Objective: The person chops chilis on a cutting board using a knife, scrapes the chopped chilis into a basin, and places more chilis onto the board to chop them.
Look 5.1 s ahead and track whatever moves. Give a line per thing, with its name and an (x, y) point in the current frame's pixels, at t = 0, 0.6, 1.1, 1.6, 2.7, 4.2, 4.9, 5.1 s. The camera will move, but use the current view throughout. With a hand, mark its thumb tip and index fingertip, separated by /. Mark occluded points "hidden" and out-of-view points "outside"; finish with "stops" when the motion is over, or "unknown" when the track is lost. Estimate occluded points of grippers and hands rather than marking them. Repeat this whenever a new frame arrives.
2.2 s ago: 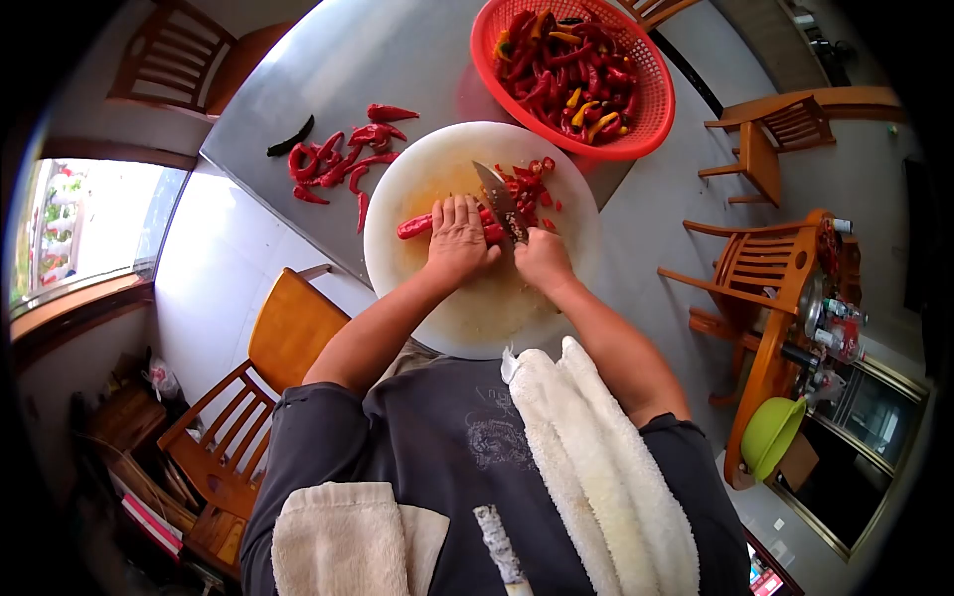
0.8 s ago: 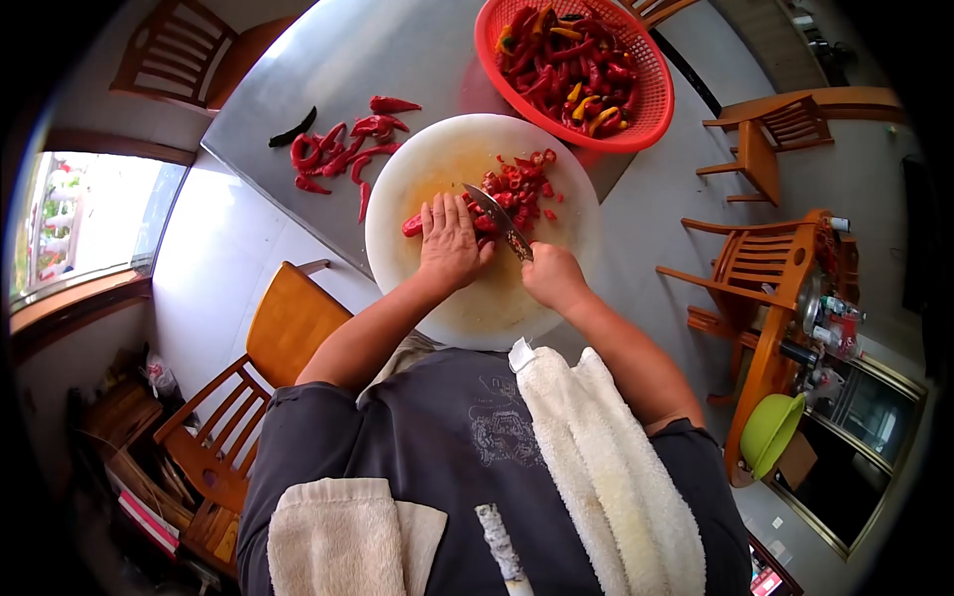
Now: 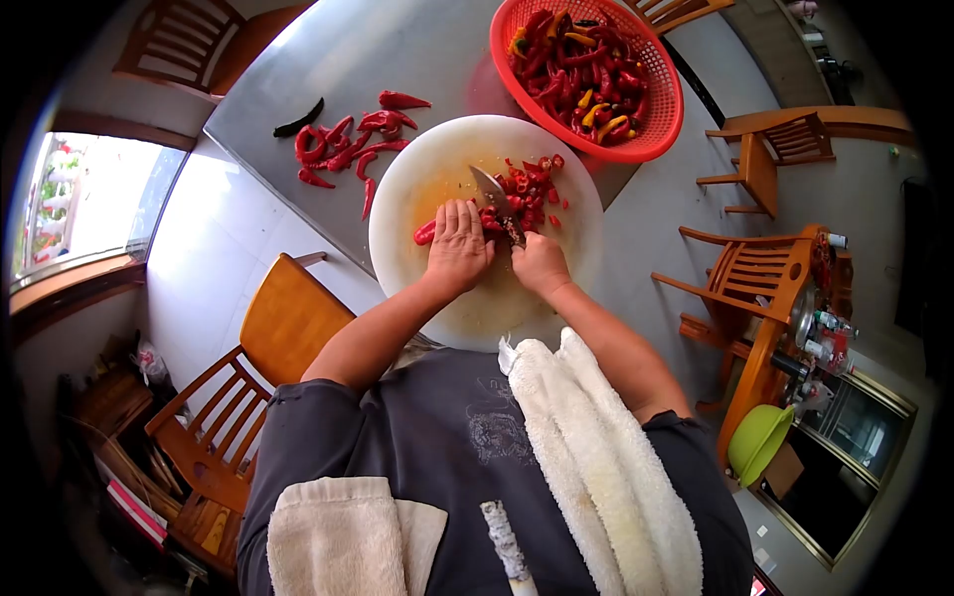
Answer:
kitchen knife: (496, 201) (501, 225) (490, 208) (502, 232) (494, 236) (485, 243) (488, 224) (489, 239)
left hand: (492, 243)/(468, 201) (489, 250)/(468, 206) (486, 249)/(471, 209) (485, 250)/(470, 213) (476, 257)/(456, 213) (472, 256)/(454, 224) stops
right hand: (517, 248)/(521, 248) (533, 269)/(534, 268) (514, 256)/(518, 255) (530, 275)/(534, 274) (522, 281)/(526, 280) (519, 291)/(518, 290) (507, 268)/(510, 269) (515, 283)/(520, 286)

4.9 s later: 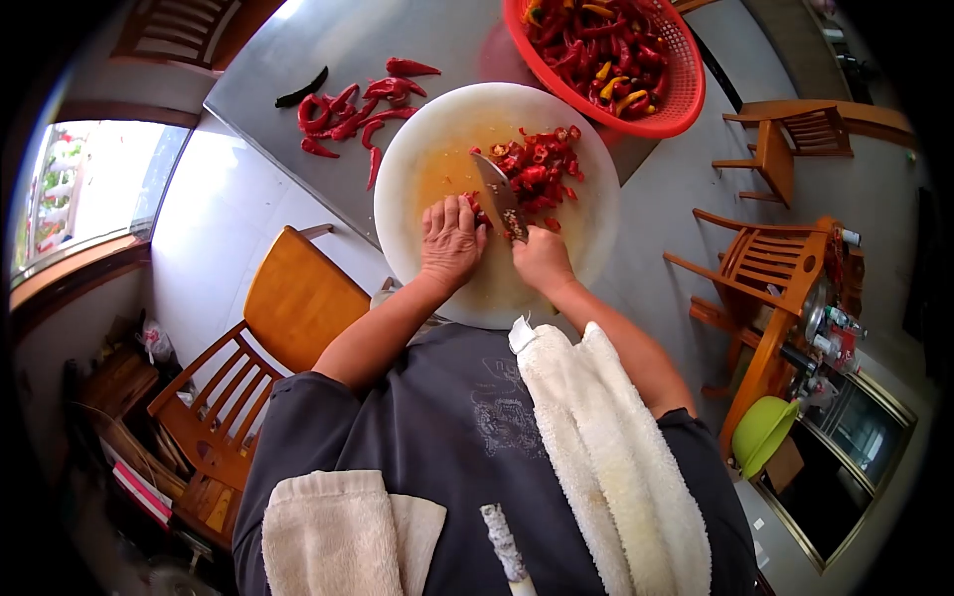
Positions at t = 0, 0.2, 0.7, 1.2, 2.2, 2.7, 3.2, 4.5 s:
kitchen knife: (499, 195) (500, 211) (491, 221) (501, 198) (495, 192) (488, 215) (496, 193) (484, 227)
left hand: (481, 229)/(463, 197) (482, 232)/(463, 197) (474, 229)/(463, 202) (478, 232)/(465, 201) (487, 227)/(467, 190) (473, 232)/(456, 199) (473, 234)/(453, 199) (461, 234)/(455, 209)
right hand: (519, 242)/(522, 243) (527, 257)/(532, 261) (524, 268)/(529, 268) (521, 248)/(525, 246) (517, 239)/(522, 238) (525, 265)/(526, 264) (516, 239)/(521, 239) (513, 271)/(519, 272)

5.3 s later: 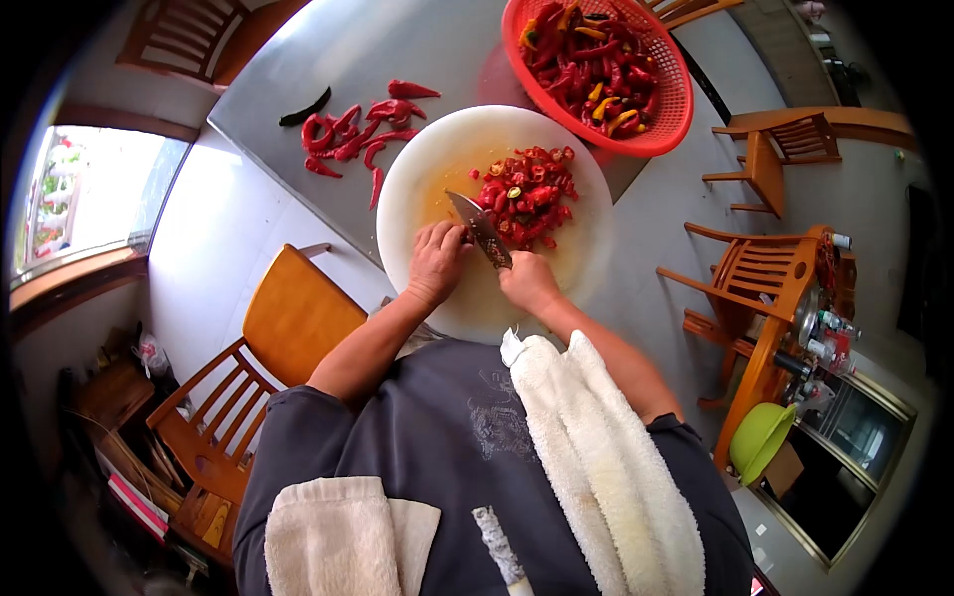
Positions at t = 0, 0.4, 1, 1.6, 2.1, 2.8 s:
kitchen knife: (480, 228) (523, 212) (544, 241) (614, 265) (621, 255) (621, 261)
left hand: (465, 247)/(463, 228) (511, 221)/(510, 204) (529, 124)/(526, 108) (631, 141)/(605, 77) (606, 112)/(596, 84) (593, 110)/(585, 85)
right hand: (506, 269)/(509, 270) (550, 253)/(549, 251) (572, 285)/(575, 285) (626, 303)/(625, 305) (635, 293)/(634, 295) (634, 298)/(632, 301)

